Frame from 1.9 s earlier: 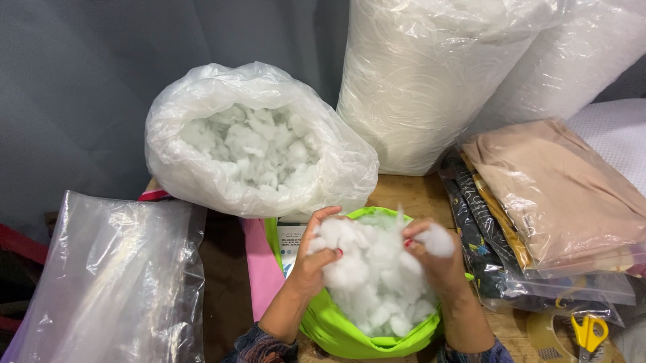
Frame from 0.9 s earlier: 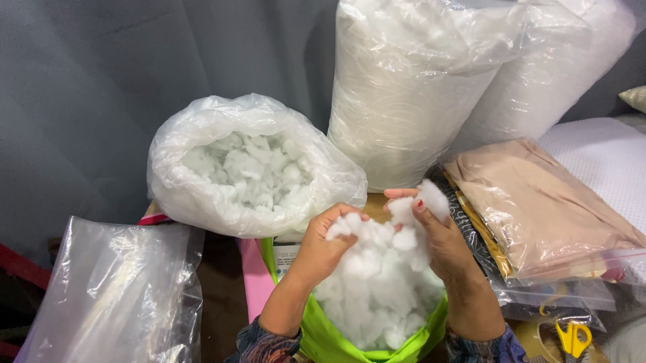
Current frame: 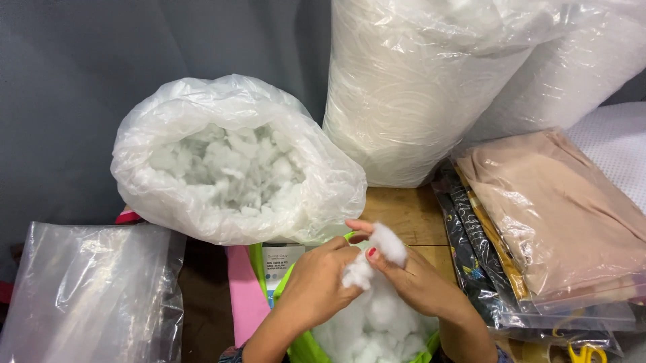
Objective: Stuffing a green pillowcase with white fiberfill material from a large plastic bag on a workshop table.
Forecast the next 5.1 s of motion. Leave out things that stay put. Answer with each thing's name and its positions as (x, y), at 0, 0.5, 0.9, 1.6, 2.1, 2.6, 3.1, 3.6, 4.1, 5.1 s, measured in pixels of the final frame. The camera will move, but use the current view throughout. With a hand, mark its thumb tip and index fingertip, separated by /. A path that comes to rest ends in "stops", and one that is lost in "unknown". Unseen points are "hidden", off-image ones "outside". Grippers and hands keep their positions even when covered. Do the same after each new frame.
clump of white fiberfill: (367, 264) (340, 267) (344, 275) (329, 283) (307, 278) (298, 284) (284, 297) (318, 302) (305, 284) (321, 281)
left hand: (363, 283)/(364, 272) (331, 279)/(323, 275) (333, 278)/(326, 274) (332, 269)/(332, 258) (324, 277)/(318, 275) (285, 271)/(285, 267) (275, 284)/(296, 265) (322, 292)/(320, 292) (293, 270)/(318, 239) (321, 259)/(325, 249)
right hand: (368, 251)/(347, 224) (393, 306)/(370, 235) (370, 296)/(369, 286) (405, 295)/(365, 267) (403, 278)/(381, 267) (401, 287)/(367, 281) (386, 266)/(366, 255) (402, 256)/(393, 250) (348, 316)/(329, 272) (367, 291)/(357, 257)

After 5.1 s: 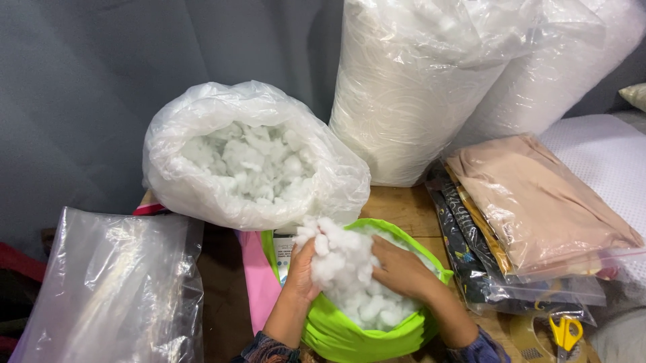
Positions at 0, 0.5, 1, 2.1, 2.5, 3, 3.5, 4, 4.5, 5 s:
clump of white fiberfill: (333, 256) (332, 253) (326, 254) (342, 250) (341, 255) (313, 256) (296, 263) (309, 259) (369, 254) (335, 248)
left hand: (333, 237)/(337, 229) (333, 237)/(335, 230) (332, 238)/(333, 231) (346, 241)/(338, 243) (343, 250)/(345, 239) (331, 241)/(327, 237) (318, 246)/(314, 242) (320, 245)/(316, 240) (376, 267)/(385, 241) (349, 235)/(344, 229)
right hand: (372, 268)/(362, 241) (379, 262)/(368, 255) (360, 317)/(358, 280) (383, 249)/(375, 224) (395, 234)/(388, 228) (363, 262)/(357, 231) (370, 245)/(363, 223) (369, 216)/(367, 205) (411, 209)/(407, 205) (384, 231)/(385, 229)

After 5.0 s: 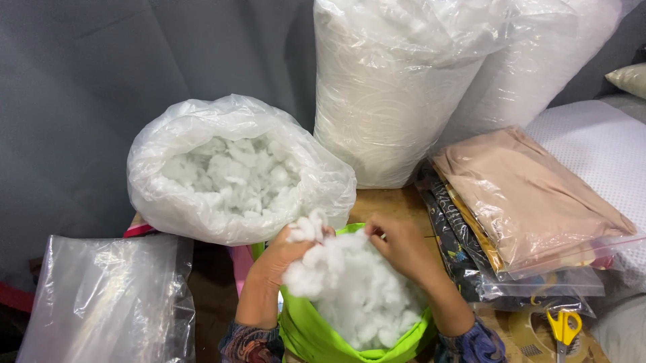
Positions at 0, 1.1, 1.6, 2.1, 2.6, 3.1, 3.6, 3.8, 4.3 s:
clump of white fiberfill: (318, 257) (334, 266) (284, 270) (336, 270) (343, 285) (333, 273) (337, 280) (326, 273) (332, 278)
left hand: (329, 244)/(324, 238) (341, 260)/(335, 250) (303, 259)/(291, 246) (344, 281)/(347, 272) (344, 288)/(352, 266) (338, 270)/(354, 224) (339, 277)/(346, 219) (327, 266)/(332, 225) (334, 272)/(340, 232)
right hand: (369, 236)/(370, 234) (363, 244)/(360, 243) (439, 207)/(441, 202) (358, 285)/(352, 262) (364, 307)/(349, 259) (379, 268)/(370, 234) (360, 242)/(352, 232) (390, 237)/(384, 220) (372, 255)/(366, 258)

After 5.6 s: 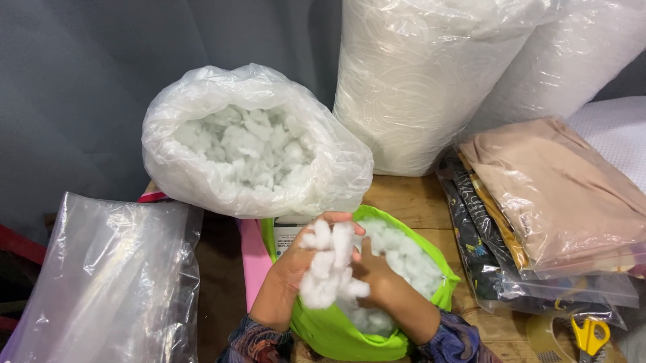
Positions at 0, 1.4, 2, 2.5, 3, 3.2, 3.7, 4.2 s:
clump of white fiberfill: (328, 264) (350, 257) (352, 260) (338, 252) (332, 253) (318, 249) (298, 242) (326, 250)
left hand: (331, 257)/(349, 213) (351, 270)/(342, 210) (357, 265)/(351, 228) (336, 241)/(330, 235) (328, 242)/(325, 233) (319, 240)/(316, 230) (299, 234)/(299, 225) (321, 243)/(317, 233)
right hand: (352, 302)/(341, 267) (375, 251)/(371, 232) (381, 259)/(373, 238) (367, 271)/(367, 264) (440, 238)/(441, 235) (432, 239)/(438, 233) (387, 236)/(384, 222) (363, 266)/(348, 244)

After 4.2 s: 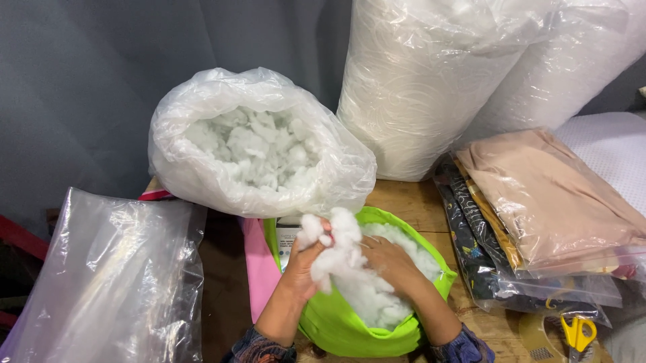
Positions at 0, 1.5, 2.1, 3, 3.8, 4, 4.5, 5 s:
clump of white fiberfill: (335, 247) (364, 255) (365, 269) (361, 247) (365, 254) (362, 255) (365, 251) (346, 253)
left hand: (330, 240)/(326, 231) (364, 266)/(365, 230) (383, 298)/(380, 238) (347, 245)/(339, 238) (374, 272)/(364, 222) (374, 266)/(363, 219) (371, 269)/(368, 227) (337, 235)/(328, 210)
right hand: (366, 265)/(351, 245) (384, 262)/(385, 235) (366, 270)/(363, 254) (412, 234)/(415, 232) (380, 255)/(379, 237) (379, 258)/(379, 256) (429, 233)/(426, 228) (414, 245)/(422, 241)

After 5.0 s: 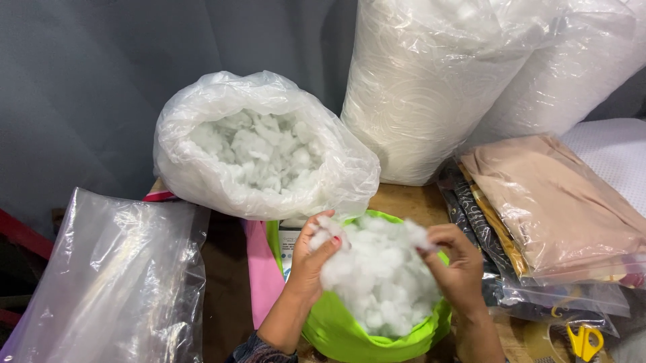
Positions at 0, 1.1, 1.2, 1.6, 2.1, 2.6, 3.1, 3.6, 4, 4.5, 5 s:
clump of white fiberfill: (348, 257) (365, 261) (364, 265) (379, 268) (360, 248) (367, 255) (365, 259) (363, 255) (340, 252) (335, 248) (328, 247)
left hand: (340, 239)/(331, 214) (362, 277)/(352, 221) (372, 290)/(361, 223) (373, 288)/(381, 254) (351, 253)/(347, 234) (373, 267)/(365, 234) (369, 262)/(362, 253) (362, 256)/(357, 250) (341, 239)/(336, 236) (321, 232)/(321, 225) (319, 231)/(319, 222)
right hand: (417, 249)/(426, 246) (397, 268)/(383, 240) (373, 274)/(374, 247) (407, 249)/(409, 244) (457, 234)/(465, 228) (392, 279)/(386, 239) (370, 279)/(372, 252) (406, 258)/(407, 253) (475, 236)/(486, 230) (401, 276)/(399, 278) (429, 252)/(415, 236)

